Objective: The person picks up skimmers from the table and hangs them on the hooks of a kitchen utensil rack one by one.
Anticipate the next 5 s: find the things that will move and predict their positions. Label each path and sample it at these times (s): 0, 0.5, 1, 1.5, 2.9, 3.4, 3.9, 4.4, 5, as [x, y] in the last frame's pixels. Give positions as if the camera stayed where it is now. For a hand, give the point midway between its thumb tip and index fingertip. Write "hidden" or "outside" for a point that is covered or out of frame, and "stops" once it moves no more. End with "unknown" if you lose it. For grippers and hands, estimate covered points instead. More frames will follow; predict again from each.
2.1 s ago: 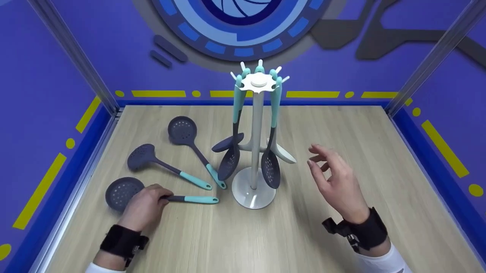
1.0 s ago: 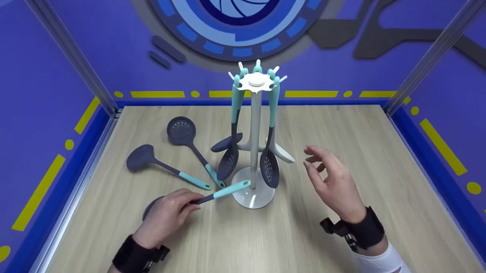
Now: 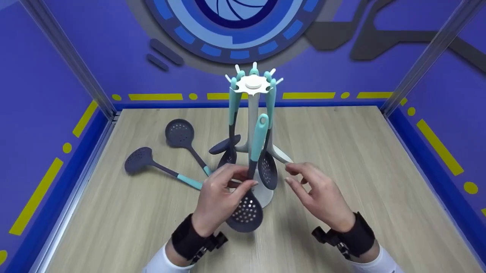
gray skimmer with teal handle: [251, 171] [268, 165] [273, 160] [276, 155] [276, 155] [276, 156] [277, 156] [274, 156] [268, 156]
left hand: [258, 179] [274, 173] [273, 167] [260, 178] [256, 184] stops
right hand: [289, 176] [276, 193] [281, 187] [282, 185] [282, 186] [283, 186] [284, 188] [281, 187] [276, 188]

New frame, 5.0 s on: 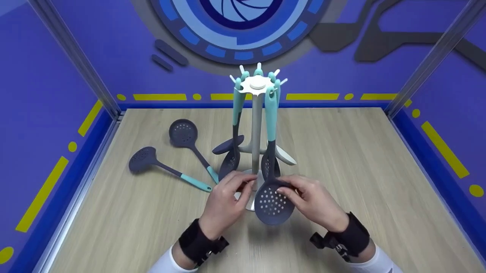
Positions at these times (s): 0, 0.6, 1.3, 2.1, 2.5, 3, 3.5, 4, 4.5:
gray skimmer with teal handle: [169, 169] [169, 169] [169, 169] [169, 169] [169, 169] [170, 169] [169, 168] [165, 163] [166, 156]
left hand: [258, 183] [255, 181] [251, 179] [198, 156] [182, 170] [178, 174] [177, 173] [176, 166] [178, 156]
right hand: [279, 188] [278, 184] [281, 183] [289, 178] stops

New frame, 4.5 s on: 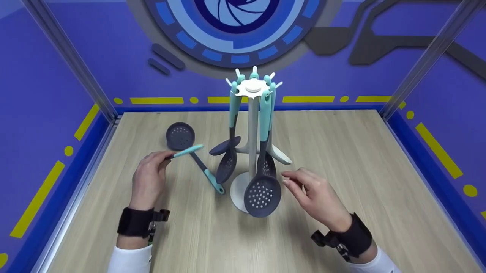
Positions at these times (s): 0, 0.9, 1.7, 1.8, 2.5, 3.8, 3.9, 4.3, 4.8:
gray skimmer with teal handle: [163, 159] [197, 166] [230, 167] [230, 167] [238, 164] [241, 160] [241, 160] [243, 162] [246, 162]
left hand: [175, 159] [200, 167] [233, 167] [234, 166] [241, 163] [244, 161] [244, 161] [246, 162] [249, 163]

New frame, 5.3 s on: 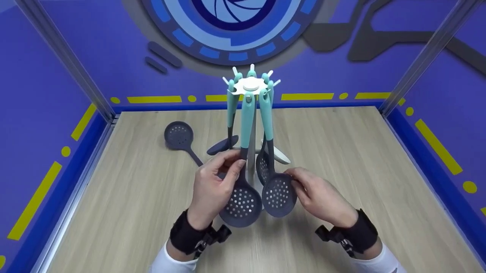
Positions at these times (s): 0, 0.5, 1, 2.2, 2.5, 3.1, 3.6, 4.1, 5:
gray skimmer with teal handle: [194, 157] [194, 157] [194, 157] [194, 157] [194, 157] [194, 157] [195, 157] [191, 160] [178, 153]
left hand: [247, 160] [247, 158] [249, 157] [214, 143] [206, 141] [199, 159] [204, 165] [200, 166] [185, 158]

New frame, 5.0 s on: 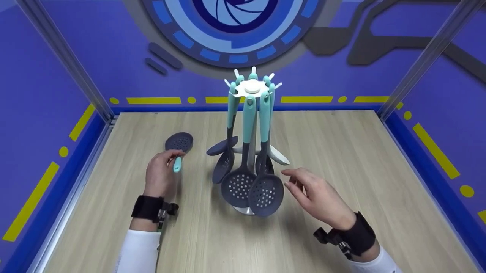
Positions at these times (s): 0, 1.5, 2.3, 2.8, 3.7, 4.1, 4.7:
gray skimmer with teal handle: [178, 155] [189, 151] [217, 152] [225, 152] stops
left hand: [184, 159] [196, 150] [220, 152] [227, 151] [229, 150] [229, 150] [228, 154]

